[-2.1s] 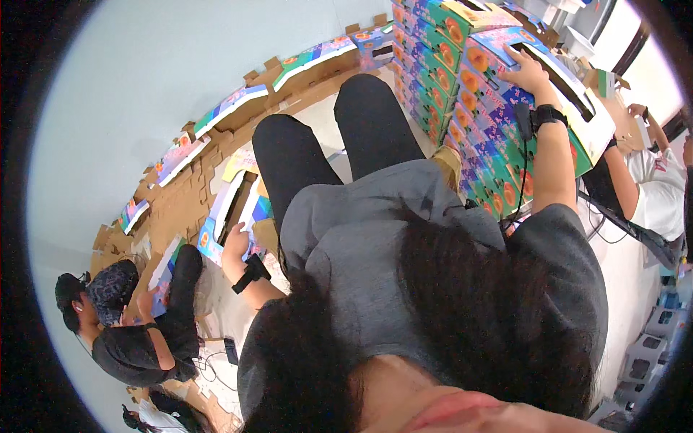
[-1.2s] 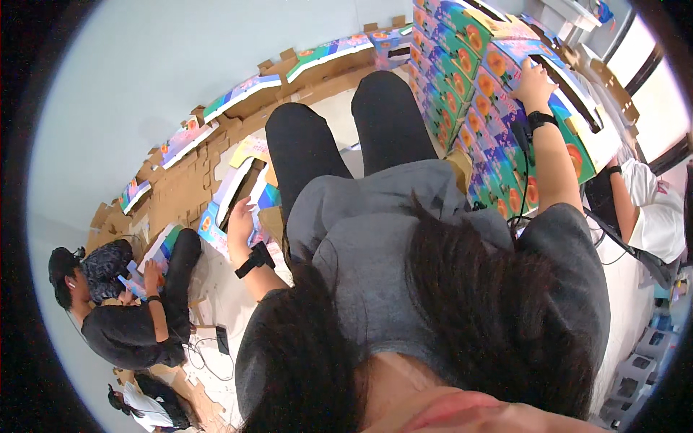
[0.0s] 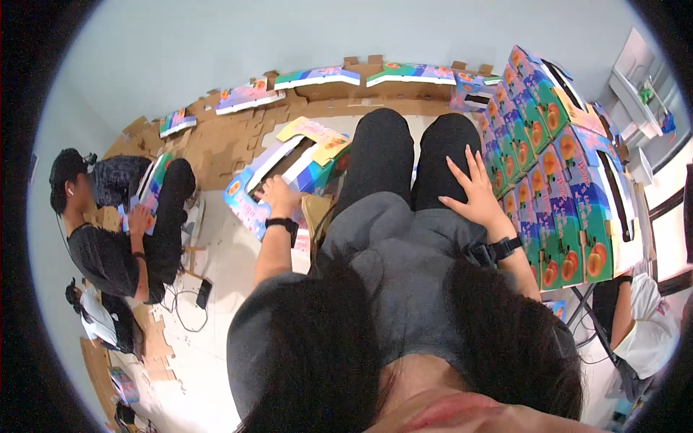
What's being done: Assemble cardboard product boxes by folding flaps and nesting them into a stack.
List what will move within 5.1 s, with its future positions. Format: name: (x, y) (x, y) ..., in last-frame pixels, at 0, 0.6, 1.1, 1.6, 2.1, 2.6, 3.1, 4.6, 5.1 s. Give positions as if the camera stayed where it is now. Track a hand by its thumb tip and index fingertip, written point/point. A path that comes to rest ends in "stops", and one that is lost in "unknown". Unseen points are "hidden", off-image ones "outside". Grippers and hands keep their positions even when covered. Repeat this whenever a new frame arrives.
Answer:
colorful peach-print cardboard box: (285, 171) (375, 94) (421, 139) (419, 136) (420, 140) (436, 132) (643, 152) (605, 202) (605, 202)
left hand: (306, 196)/(277, 178) (367, 181)/(337, 115) (427, 210)/(423, 141) (424, 205)/(423, 143) (430, 212)/(428, 147) (417, 222)/(408, 167) (243, 154)/(225, 150) (312, 208)/(300, 192) (317, 207)/(305, 194)
right hand: (444, 198)/(449, 160) (512, 212)/(522, 205) (443, 189)/(458, 141) (435, 175)/(469, 117) (443, 206)/(439, 157) (458, 204)/(453, 159) (631, 182)/(654, 151) (407, 224)/(408, 214) (410, 226)/(410, 216)

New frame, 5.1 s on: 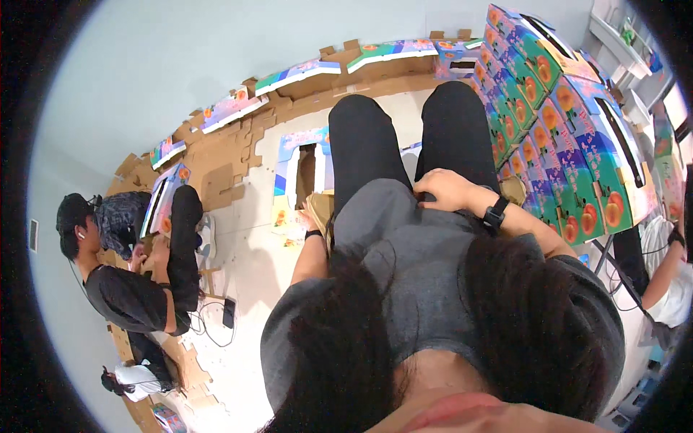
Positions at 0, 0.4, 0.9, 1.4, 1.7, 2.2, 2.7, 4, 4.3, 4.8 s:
colorful peach-print cardboard box: (303, 175) (285, 174) (263, 67) (451, 92) (433, 81) (433, 77) (435, 92) (429, 101) (427, 113) (427, 110)
left hand: (324, 203)/(309, 192) (319, 187)/(295, 179) (298, 161)/(273, 155) (378, 169)/(372, 138) (415, 129)/(401, 104) (412, 83)/(394, 103) (411, 108)/(399, 118) (406, 112)/(421, 117) (448, 144)/(419, 111) (441, 143)/(421, 119)
right hand: (423, 207)/(421, 196) (424, 208)/(420, 195) (431, 170)/(443, 168) (459, 143)/(467, 130) (451, 112)/(463, 114) (446, 101)/(463, 100) (481, 104)/(483, 109) (549, 84)/(516, 60) (540, 79)/(510, 60) (544, 80)/(500, 65)

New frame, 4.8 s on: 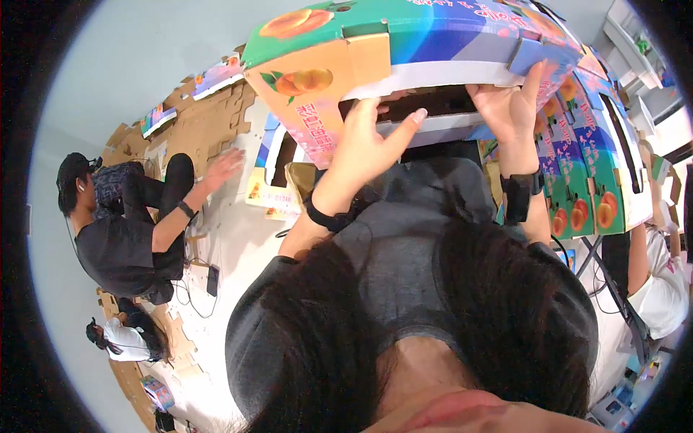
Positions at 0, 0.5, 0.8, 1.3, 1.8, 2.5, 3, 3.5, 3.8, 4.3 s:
colorful peach-print cardboard box: (409, 81) (408, 66) (407, 66) (406, 63) (414, 81) (413, 82) (412, 81) (434, 78) (429, 73) (454, 2)
left hand: (420, 117)/(401, 90) (419, 95)/(393, 67) (419, 105)/(398, 93) (412, 100)/(401, 87) (414, 125)/(408, 109) (414, 130)/(408, 112) (419, 140)/(417, 117) (345, 113)/outside (342, 114)/(351, 28) (353, 104)/(316, 79)
right hand: (543, 61)/(495, 41) (473, 94)/(478, 62) (447, 128)/(432, 87) (443, 123)/(426, 85) (446, 130)/(426, 105) (436, 141)/(427, 111) (437, 135)/(427, 106) (435, 146)/(438, 108) (465, 118)/(448, 89) (539, 44)/(477, 4)

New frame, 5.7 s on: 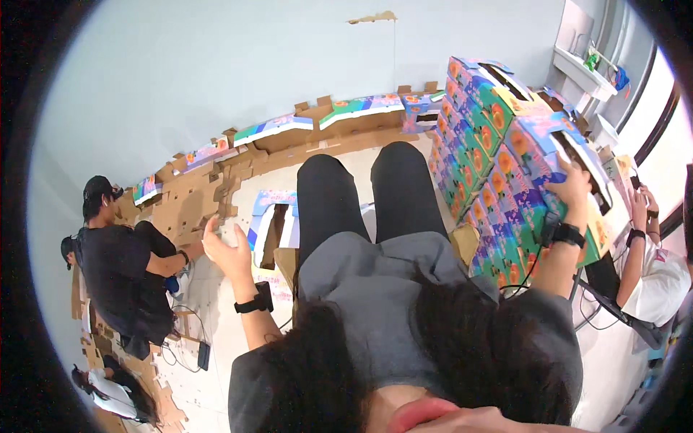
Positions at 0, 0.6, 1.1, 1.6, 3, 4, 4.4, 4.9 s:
colorful peach-print cardboard box: hidden hidden hidden hidden (607, 314) (577, 158) stops
left hand: (233, 227)/(213, 220) (238, 236)/(224, 227) (237, 241)/(229, 234) (244, 238)/(236, 230) (232, 228)/(224, 215) (250, 234)/(246, 222) (253, 233)/(248, 224) (258, 235)/(255, 226)
right hand: (549, 190)/(558, 155) (540, 184)/(550, 150) (576, 158)/(584, 157) unknown

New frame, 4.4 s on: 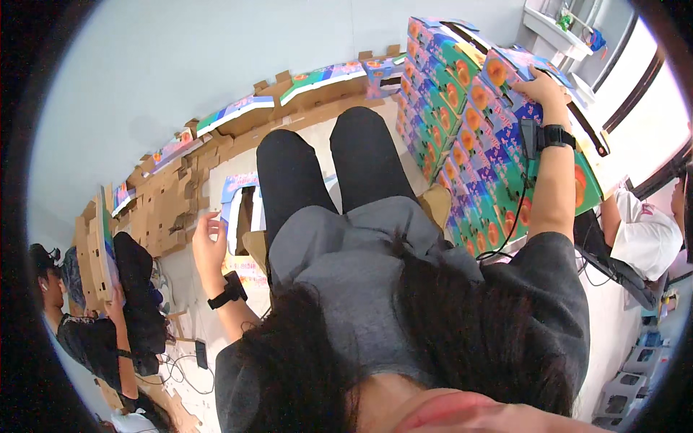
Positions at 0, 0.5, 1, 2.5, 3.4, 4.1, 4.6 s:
colorful peach-print cardboard box: (554, 115) (550, 116) (540, 140) stops
colorful peach-print cardboard box: (521, 274) (521, 274) (521, 274) (508, 291) (564, 306) (676, 214) (491, 19)
left hand: (220, 223)/(214, 214) (225, 225)/(221, 215) (220, 230)/(216, 223) (205, 230)/(202, 228) (209, 212)/(208, 210) (201, 223)/(201, 220) (194, 208)/(169, 197)
right hand: (512, 90)/(530, 68) (509, 87)/(527, 68) (484, 238)/(489, 242) (488, 294)/(504, 287) (536, 288)/(554, 304) unknown

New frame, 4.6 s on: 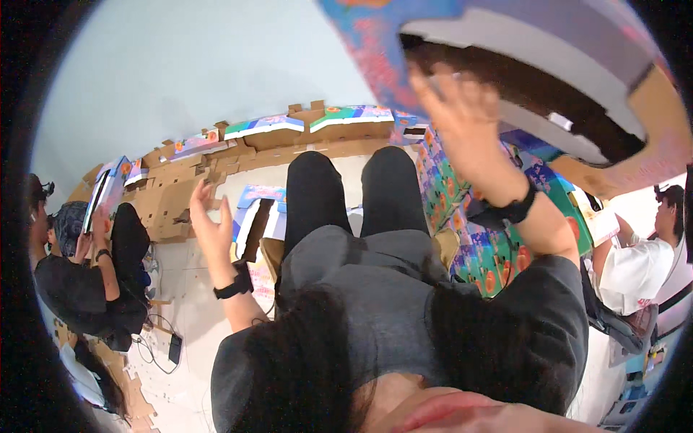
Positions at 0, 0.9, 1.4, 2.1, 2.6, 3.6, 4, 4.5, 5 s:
colorful peach-print cardboard box: (520, 92) (396, 177) (409, 148) (398, 142) (394, 137) (383, 135) stops
left hand: (220, 205)/(198, 188) (346, 227)/(360, 148) (345, 167)/(339, 109) (351, 166)/(336, 110) (349, 154)/(333, 99) (346, 134)/(323, 87) (338, 142)/(318, 94) (317, 152)/(302, 101) (315, 152)/(297, 98)
right hand: (436, 107)/(407, 66) (336, 215)/(325, 203) (383, 214)/(367, 194) (458, 140)/(422, 122) (455, 136)/(430, 108) (373, 185)/(372, 154) (353, 200)/(347, 175) (418, 164)/(403, 125) (403, 127)/(382, 105)

